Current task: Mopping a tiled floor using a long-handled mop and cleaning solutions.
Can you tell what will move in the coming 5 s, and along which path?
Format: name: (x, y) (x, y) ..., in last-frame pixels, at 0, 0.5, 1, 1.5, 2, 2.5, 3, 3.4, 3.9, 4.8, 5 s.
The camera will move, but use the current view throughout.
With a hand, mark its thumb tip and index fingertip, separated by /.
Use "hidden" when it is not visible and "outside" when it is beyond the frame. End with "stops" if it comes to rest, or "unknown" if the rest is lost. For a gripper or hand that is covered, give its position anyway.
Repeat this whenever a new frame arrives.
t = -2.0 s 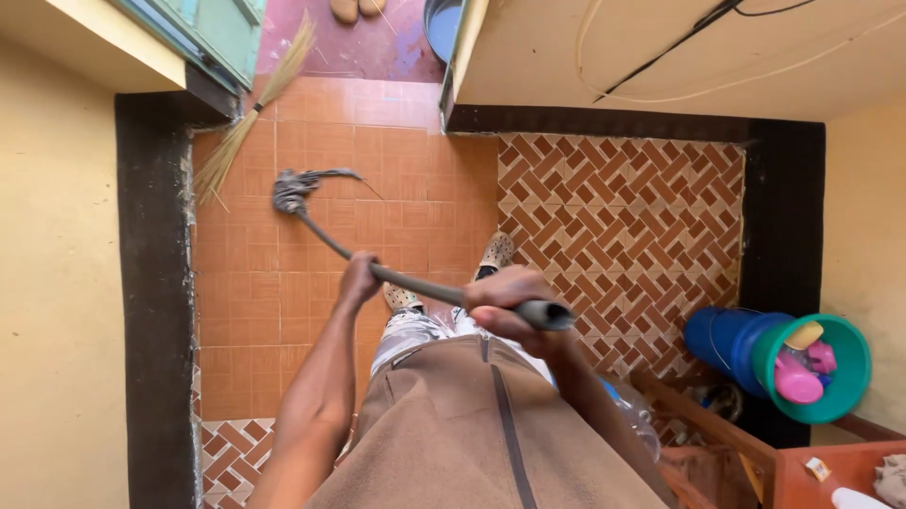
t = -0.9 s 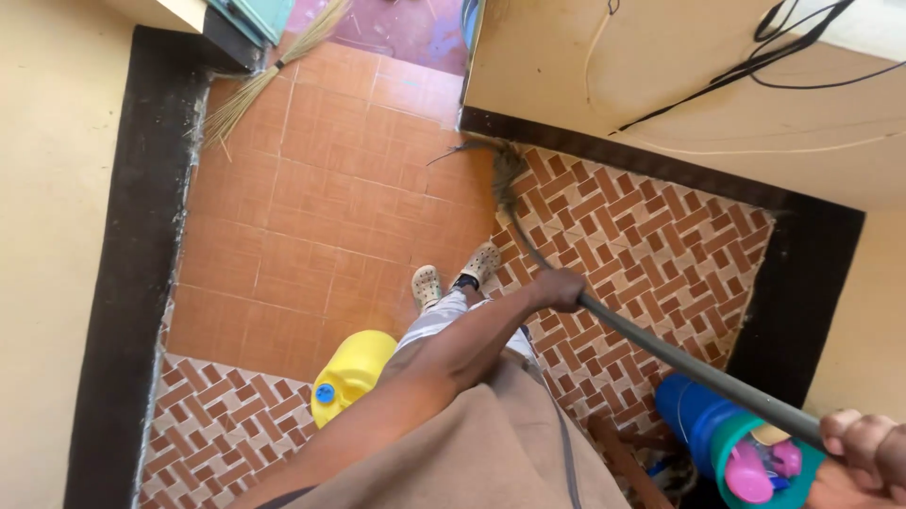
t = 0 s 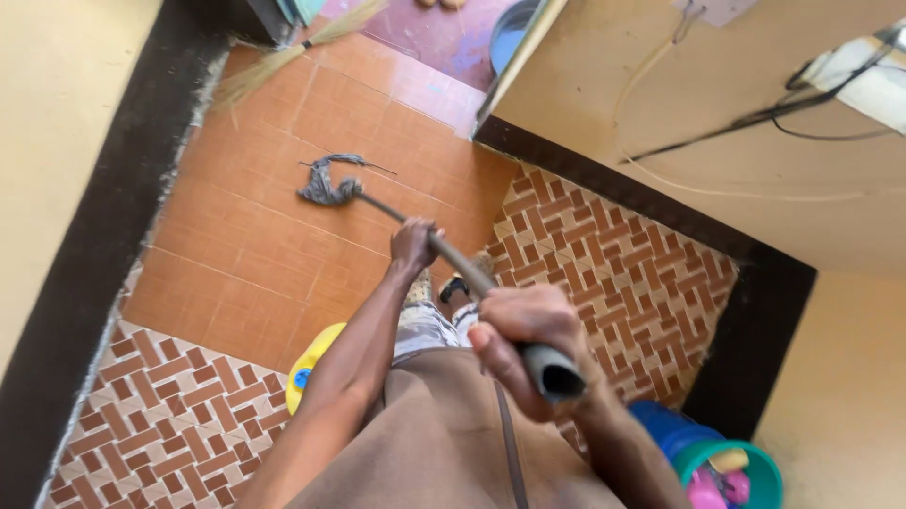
long-handled grey string mop: (442, 246) (584, 323) (452, 266) (473, 256) (583, 328) (425, 271) (565, 280) (645, 321) (454, 257) (508, 264) (481, 220)
left hand: (443, 234)/(435, 234) (557, 308)/(546, 313) (435, 260)/(428, 257) (464, 247)/(462, 241) (546, 313)/(542, 313) (400, 264)/(398, 261) (539, 274)/(530, 267) (621, 324)/(609, 319) (434, 254)/(432, 249) (490, 263)/(493, 264) (475, 204)/(469, 210)
right hand: (486, 338)/(507, 366) (789, 376)/(774, 429) (658, 317)/(655, 345) (583, 304)/(586, 354) (872, 453)/(846, 499) (576, 280)/(573, 315) (796, 356)/(783, 410) (898, 400)/(880, 433) (681, 285)/(661, 317) (676, 315)/(670, 339) (633, 337)/(634, 314)

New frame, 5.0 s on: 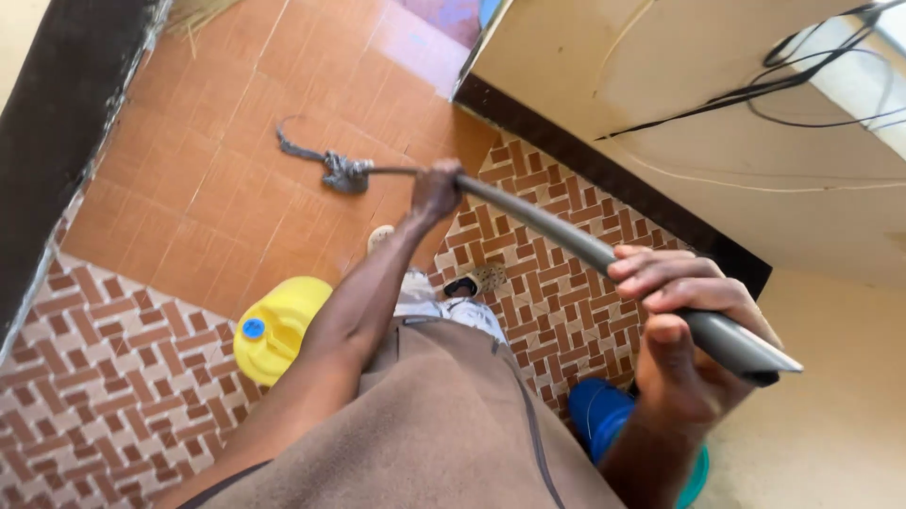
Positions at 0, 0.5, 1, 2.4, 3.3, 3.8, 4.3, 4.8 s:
long-handled grey string mop: (481, 189) (410, 249) (515, 244) (314, 201) (643, 303) (460, 237) (426, 210) (637, 297)
left hand: (469, 174)/(463, 180) (396, 235)/(395, 237) (508, 246)/(500, 242) (317, 211)/(305, 192) (591, 297)/(589, 294) (432, 234)/(428, 229) (402, 205)/(397, 190) (593, 284)/(591, 276)
right hand: (664, 324)/(660, 300) (559, 217)/(550, 203) (713, 297)/(714, 340) (405, 170)/(395, 207) outside/(894, 464) (686, 318)/(677, 340) (567, 245)/(549, 266) (869, 463)/(842, 491)

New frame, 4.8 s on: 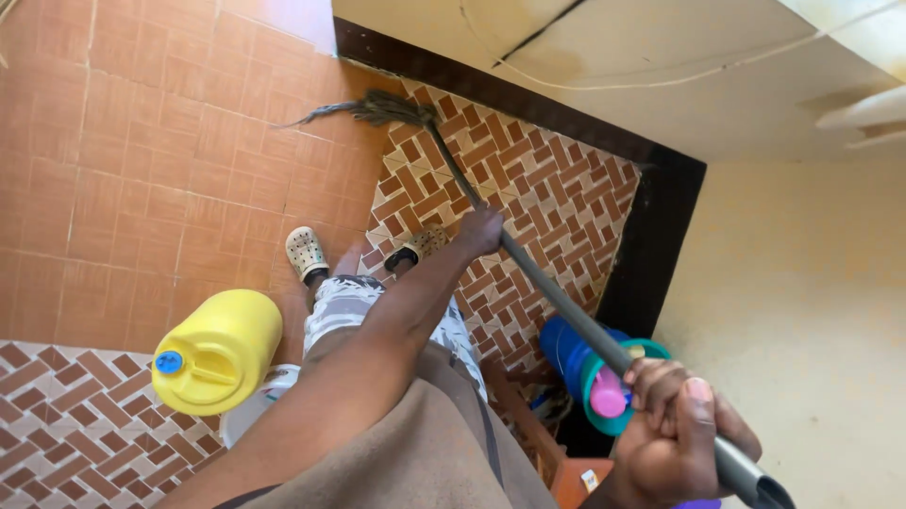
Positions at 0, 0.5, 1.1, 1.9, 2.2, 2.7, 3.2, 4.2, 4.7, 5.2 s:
long-handled grey string mop: (515, 252) (421, 324) (212, 220) (385, 244) (460, 223) (563, 241) (484, 236) (230, 197) (462, 187) (457, 225)
left hand: (499, 241)/(496, 233) (396, 303)/(401, 298) (276, 200)/(276, 198) (401, 223)/(397, 234) (458, 213)/(450, 214) (536, 240)/(531, 238) (471, 240)/(465, 233) (278, 183)/(271, 198) (450, 183)/(447, 182) (430, 226)/(433, 225)
right hand: (692, 389)/(673, 423) (595, 451)/(610, 482) (379, 502)/(365, 405) (674, 336)/(615, 326) (743, 326)/(755, 325) outside/(863, 430) (854, 378)/(816, 365) (494, 182)/(443, 168) (723, 308)/(704, 305) (813, 367)/(785, 361)

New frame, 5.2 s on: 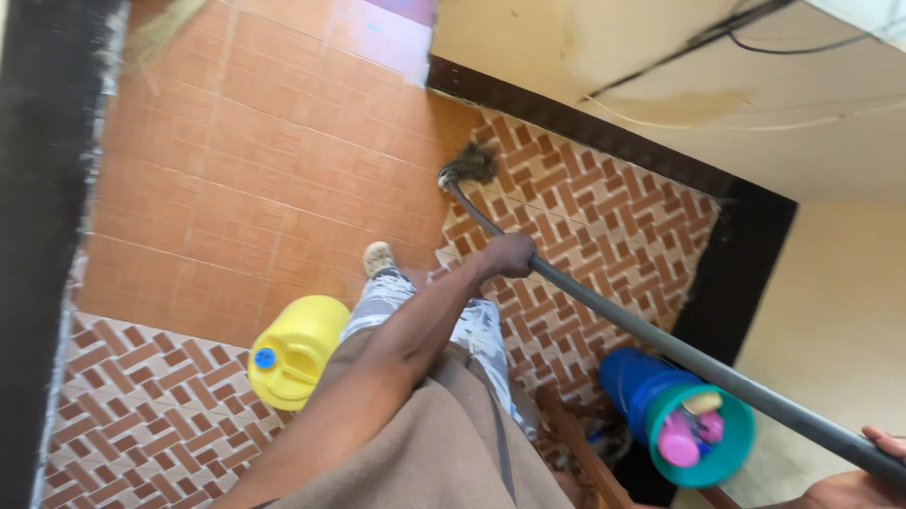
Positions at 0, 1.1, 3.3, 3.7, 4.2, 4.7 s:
long-handled grey string mop: (553, 274) (433, 245) (566, 313) (325, 261) (453, 254) (562, 315)
left hand: (526, 272)/(528, 270) (439, 233)/(430, 236) (538, 301)/(537, 297) (330, 248)/(321, 237) (449, 225)/(443, 219) (534, 305)/(534, 301)
right hand: outside/(900, 460) (739, 336)/(708, 372) unknown

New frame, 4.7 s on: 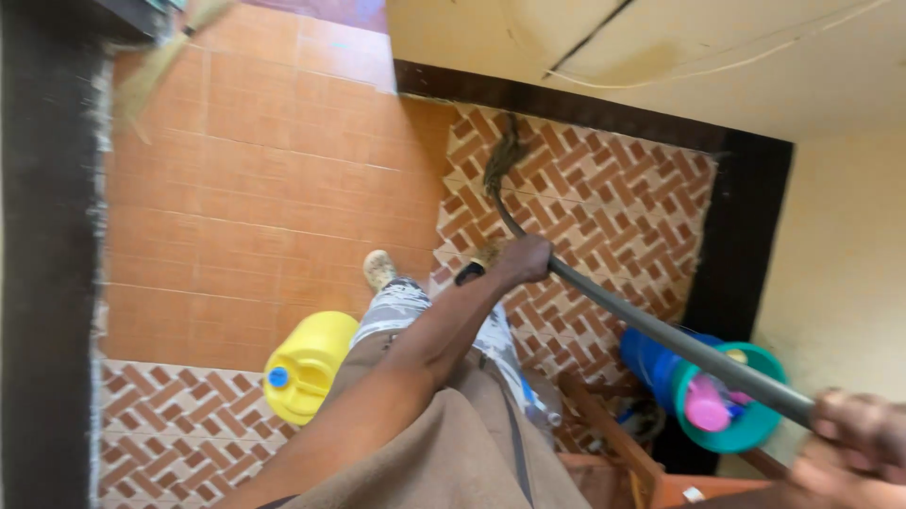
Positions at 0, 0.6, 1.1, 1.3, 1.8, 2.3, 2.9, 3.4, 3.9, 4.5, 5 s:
long-handled grey string mop: (571, 276) (258, 221) (292, 220) (456, 236) (322, 248) (179, 273) (386, 218) (301, 250) (171, 259) (448, 239) (425, 265)
left hand: (542, 271)/(541, 267) (273, 216)/(273, 209) (321, 197)/(330, 206) (434, 236)/(430, 232) (325, 247)/(327, 247) (220, 281)/(201, 272) (411, 210)/(408, 207) (300, 241)/(303, 242) (208, 256)/(210, 251) (452, 229)/(452, 223) (414, 266)/(408, 263)

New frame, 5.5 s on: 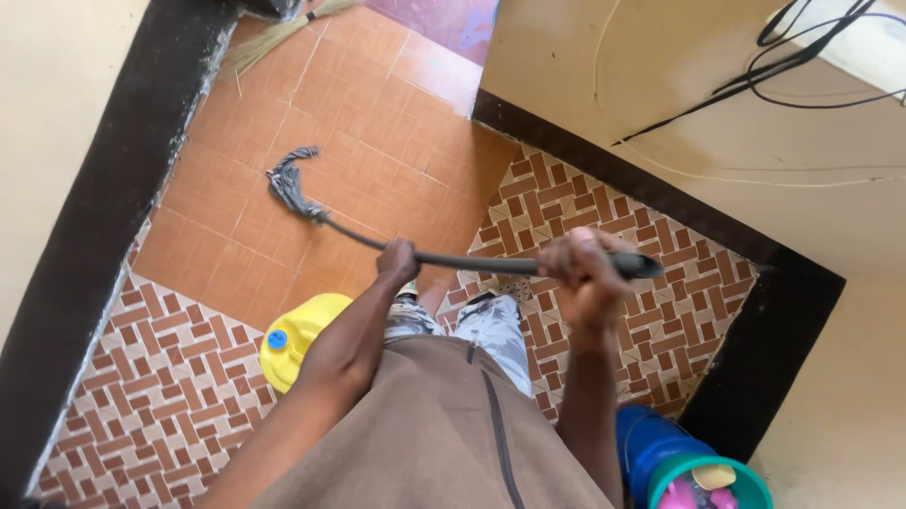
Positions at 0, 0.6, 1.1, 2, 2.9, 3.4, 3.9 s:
long-handled grey string mop: (439, 260) (669, 350) (474, 273) (756, 344) (514, 322) (676, 378) (830, 476)
left hand: (417, 262)/(414, 255) (627, 340)/(624, 337) (452, 268)/(454, 265) (680, 311)/(682, 312) (487, 303)/(479, 302) (637, 355)/(624, 351) (778, 449)/(771, 450)
right hand: (581, 243)/(583, 275) outside (692, 311)/(692, 337) outside (719, 358)/(722, 392) outside outside

